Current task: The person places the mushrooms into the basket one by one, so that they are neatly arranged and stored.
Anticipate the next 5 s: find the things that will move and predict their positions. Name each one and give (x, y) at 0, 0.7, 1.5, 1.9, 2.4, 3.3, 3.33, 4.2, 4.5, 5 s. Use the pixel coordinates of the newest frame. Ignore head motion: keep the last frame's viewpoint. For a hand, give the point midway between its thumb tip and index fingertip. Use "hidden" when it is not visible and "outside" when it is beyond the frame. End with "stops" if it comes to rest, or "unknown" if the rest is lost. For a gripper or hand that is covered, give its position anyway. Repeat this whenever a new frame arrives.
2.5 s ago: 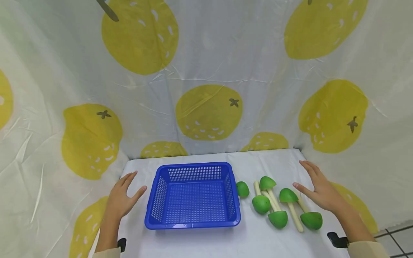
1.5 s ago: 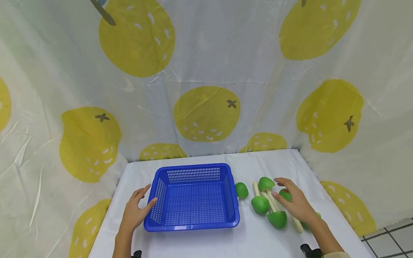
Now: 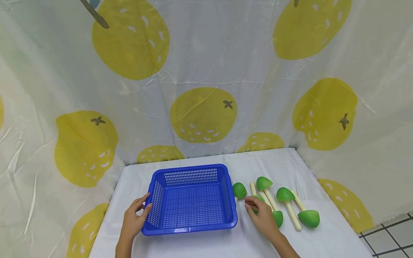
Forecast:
green-capped toy mushroom: (239, 194) (239, 194) (238, 195) (240, 193) (245, 187) (249, 177) (249, 177) (233, 174) (229, 174) (218, 173)
right hand: (250, 204) (243, 209) (242, 207) (243, 203) (250, 198) (254, 184) (253, 183) (239, 180) (234, 180) (223, 179)

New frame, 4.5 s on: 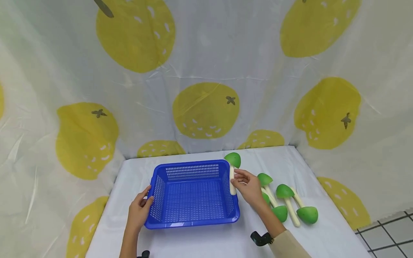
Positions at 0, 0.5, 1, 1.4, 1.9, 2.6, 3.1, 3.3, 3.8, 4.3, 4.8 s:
green-capped toy mushroom: (232, 170) (222, 169) (212, 168) (206, 168) (196, 171) (184, 179) (176, 182) (176, 184) (177, 185) (177, 190) (172, 194)
right hand: (237, 176) (227, 175) (216, 175) (210, 175) (201, 176) (188, 185) (180, 188) (180, 189) (182, 191) (181, 197) (181, 198)

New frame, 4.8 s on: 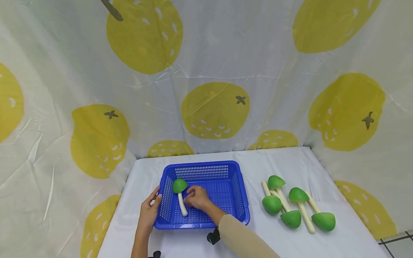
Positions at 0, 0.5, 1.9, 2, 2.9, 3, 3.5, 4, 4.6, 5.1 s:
right hand: (190, 199) (192, 192) (228, 176) (232, 175) (278, 179) (280, 180) (295, 184) (303, 192) (305, 202) (310, 205)

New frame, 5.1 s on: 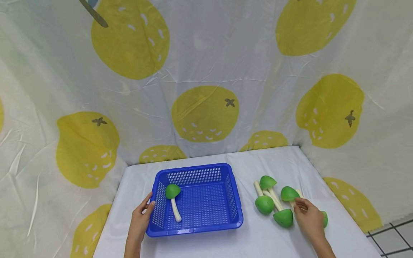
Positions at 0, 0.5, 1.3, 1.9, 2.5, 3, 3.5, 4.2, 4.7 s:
green-capped toy mushroom: (294, 206) (292, 205) (288, 202) (288, 201) (289, 194) (283, 186) (270, 182) (250, 179) (235, 178)
right hand: (301, 204) (300, 205) (294, 200) (293, 198) (294, 193) (287, 184) (275, 180) (254, 177) (240, 176)

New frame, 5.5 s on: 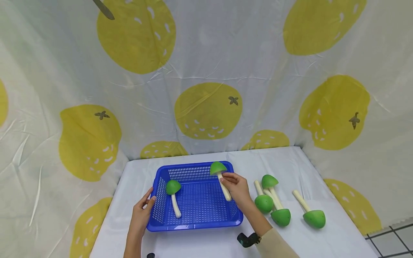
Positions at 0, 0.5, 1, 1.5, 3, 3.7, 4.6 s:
green-capped toy mushroom: (221, 178) (212, 181) (203, 184) (200, 185) (195, 191) (194, 196) (194, 196)
right hand: (225, 177) (216, 180) (207, 183) (203, 184) (200, 191) (202, 191) (215, 185)

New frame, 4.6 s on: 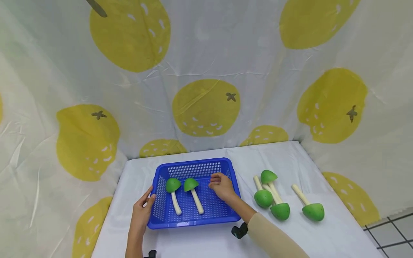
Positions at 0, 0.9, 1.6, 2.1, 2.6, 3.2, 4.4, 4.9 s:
right hand: (215, 182) (230, 175) (258, 168) (275, 170) (285, 173) (287, 178) (284, 185) (279, 187)

